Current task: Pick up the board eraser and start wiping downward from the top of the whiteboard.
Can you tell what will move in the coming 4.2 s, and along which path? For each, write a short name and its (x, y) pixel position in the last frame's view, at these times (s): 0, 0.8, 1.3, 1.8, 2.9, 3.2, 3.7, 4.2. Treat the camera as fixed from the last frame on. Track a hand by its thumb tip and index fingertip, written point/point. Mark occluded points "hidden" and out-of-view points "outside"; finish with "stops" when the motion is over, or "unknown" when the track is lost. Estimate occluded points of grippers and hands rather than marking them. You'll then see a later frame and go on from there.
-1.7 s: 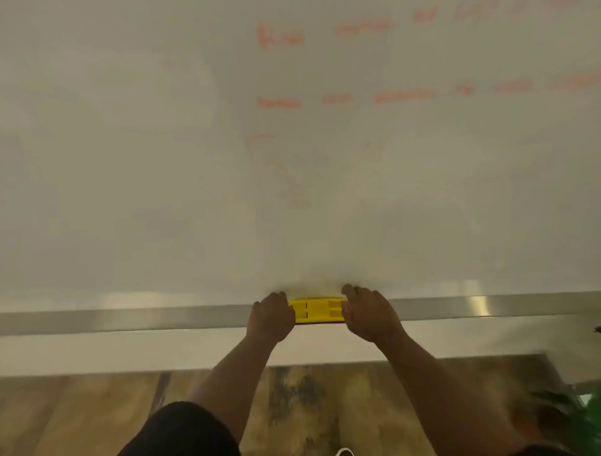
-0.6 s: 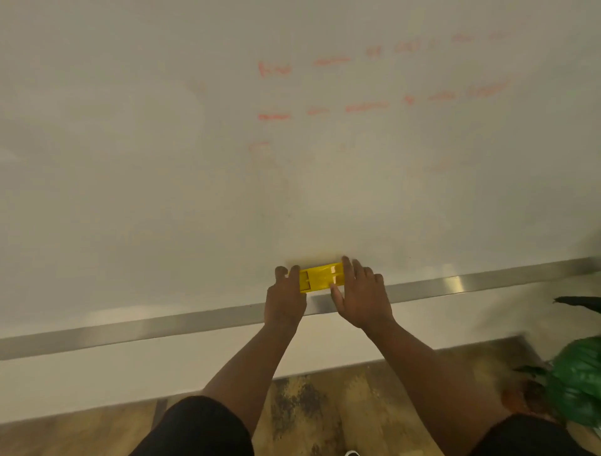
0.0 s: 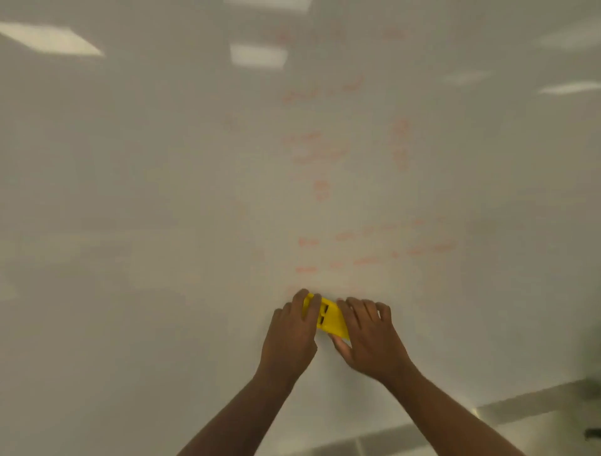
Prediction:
yellow board eraser: (330, 318) (391, 69) (443, 9) outside outside outside outside outside
left hand: (302, 344)/(316, 302) (319, 83)/(308, 31) (237, 21)/outside (221, 25)/outside (219, 32)/outside (219, 32)/outside (220, 31)/outside (212, 24)/outside
right hand: (334, 333)/(344, 303) (388, 83)/(406, 44) (437, 30)/outside outside outside outside outside (274, 23)/outside

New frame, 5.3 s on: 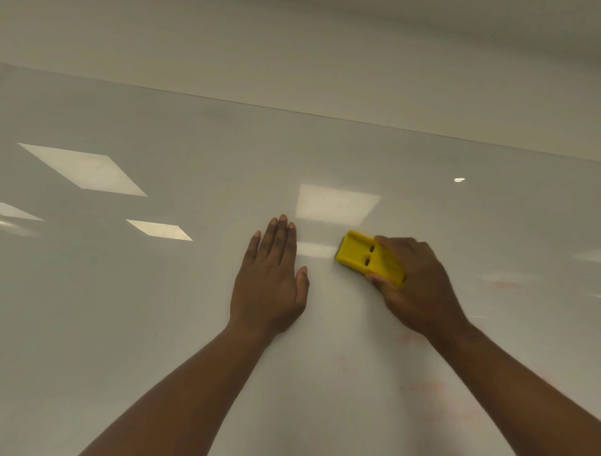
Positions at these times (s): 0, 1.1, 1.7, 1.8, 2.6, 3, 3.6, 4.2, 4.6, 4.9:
yellow board eraser: (372, 260) (520, 275) (465, 288) (476, 312) (497, 316) (385, 313) (504, 317) (364, 408) (373, 408) (451, 408)
left hand: (299, 267)/(287, 225) (302, 271)/(286, 228) (304, 271)/(286, 227) (303, 270)/(285, 226) (302, 272)/(284, 229) (303, 273)/(285, 230) (299, 274)/(283, 232) (299, 278)/(284, 234) (297, 286)/(283, 242) (296, 297)/(282, 253)
right hand: (369, 278)/(376, 240) (514, 291)/(531, 268) (470, 312)/(475, 272) (482, 335)/(482, 293) (488, 335)/(510, 303) (376, 330)/(400, 297) (486, 324)/(521, 310) (355, 428)/(381, 383) (361, 427)/(394, 387) (432, 425)/(468, 393)

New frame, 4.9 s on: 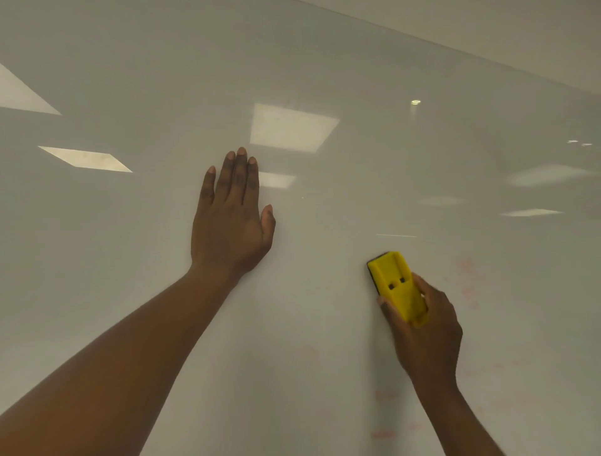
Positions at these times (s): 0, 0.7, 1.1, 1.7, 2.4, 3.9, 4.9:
yellow board eraser: (398, 287) (409, 287) (447, 291) (494, 284) (449, 269) (355, 359) (404, 292)
left hand: (264, 204)/(246, 159) (264, 221)/(245, 174) (263, 222)/(244, 175) (262, 224)/(244, 176) (263, 224)/(244, 176) (267, 224)/(244, 176) (299, 252)/(302, 201)
right hand: (382, 300)/(412, 275) (397, 301)/(425, 276) (434, 302)/(463, 282) (479, 286)/(509, 278) (435, 282)/(464, 262) (361, 370)/(353, 334) (401, 311)/(413, 272)

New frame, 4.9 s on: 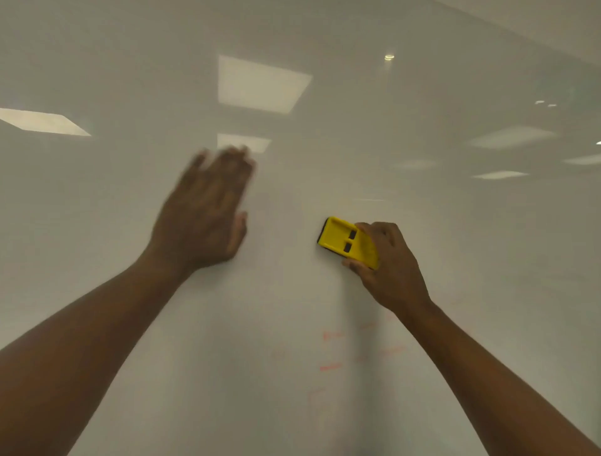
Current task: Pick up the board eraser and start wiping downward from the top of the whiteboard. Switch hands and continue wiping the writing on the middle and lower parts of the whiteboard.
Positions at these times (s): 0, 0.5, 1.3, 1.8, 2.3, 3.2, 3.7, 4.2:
yellow board eraser: (350, 244) (358, 248) (278, 378) (284, 387) (285, 420) (319, 420) outside (352, 422)
left hand: (242, 207)/(243, 155) (346, 260)/(347, 224) (297, 396)/(274, 372) (302, 396)/(282, 394) (304, 428)/(282, 422) (320, 434)/(327, 400) outside/(350, 453) (352, 438)/(364, 405)
right hand: (346, 261)/(358, 224) (355, 266)/(357, 229) (407, 225)/(406, 195) (409, 225)/(407, 194) stops

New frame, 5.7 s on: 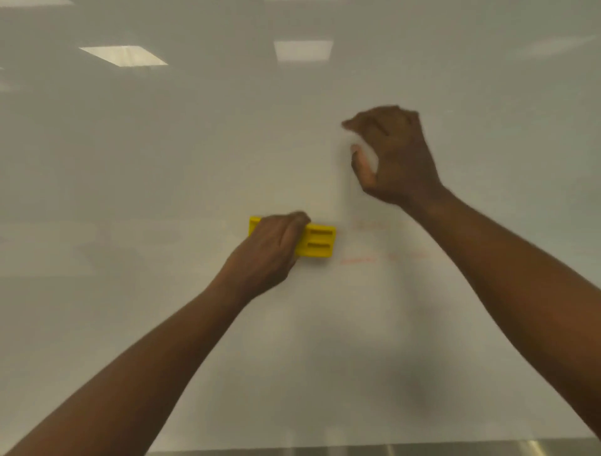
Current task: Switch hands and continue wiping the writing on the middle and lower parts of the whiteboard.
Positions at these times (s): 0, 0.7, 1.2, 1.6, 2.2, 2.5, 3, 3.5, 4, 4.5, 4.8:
yellow board eraser: (293, 237) (306, 199) (272, 252) (276, 238) (293, 236) (354, 243) (376, 252) (399, 250) (484, 230) (424, 226) (471, 232)
left hand: (292, 251)/(302, 215) (307, 210)/(312, 158) (251, 166)/(241, 117) (250, 167)/(239, 116) (249, 168)/(238, 118) (248, 168)/(237, 118) (250, 166)/(236, 117) (303, 167)/(282, 120) stops
right hand: (356, 146)/(349, 121) (303, 211)/(320, 176) (274, 271)/(290, 240) (278, 258)/(284, 224) (290, 248)/(311, 220) (342, 255)/(370, 229) (376, 267)/(389, 236) (408, 268)/(406, 235) (483, 255)/(501, 213) (416, 238)/(444, 210) (456, 243)/(494, 220)

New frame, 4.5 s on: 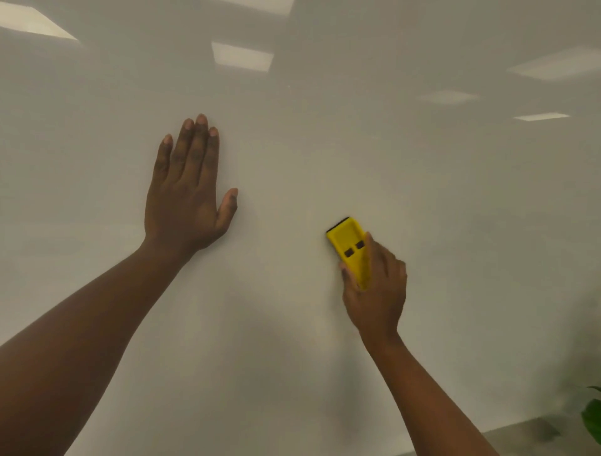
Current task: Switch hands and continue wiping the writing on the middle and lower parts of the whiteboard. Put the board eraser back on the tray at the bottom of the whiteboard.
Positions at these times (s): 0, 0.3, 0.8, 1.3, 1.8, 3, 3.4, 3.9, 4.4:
yellow board eraser: (353, 251) (394, 257) (384, 275) (407, 297) (366, 332) (409, 337) (324, 336) (229, 347) (240, 336)
left hand: (230, 183)/(206, 127) (230, 183)/(206, 127) (231, 185)/(207, 130) (230, 184)/(206, 129) (230, 184)/(207, 129) (232, 186)/(208, 130) (231, 187)/(208, 132) (207, 223)/(209, 172) (215, 373)/(212, 311)
right hand: (346, 263)/(371, 236) (382, 268)/(414, 246) (376, 288)/(402, 265) (406, 315)/(422, 286) (351, 337)/(379, 326) (390, 343)/(421, 328) (311, 341)/(339, 324) (231, 364)/(227, 330) (241, 360)/(235, 313)

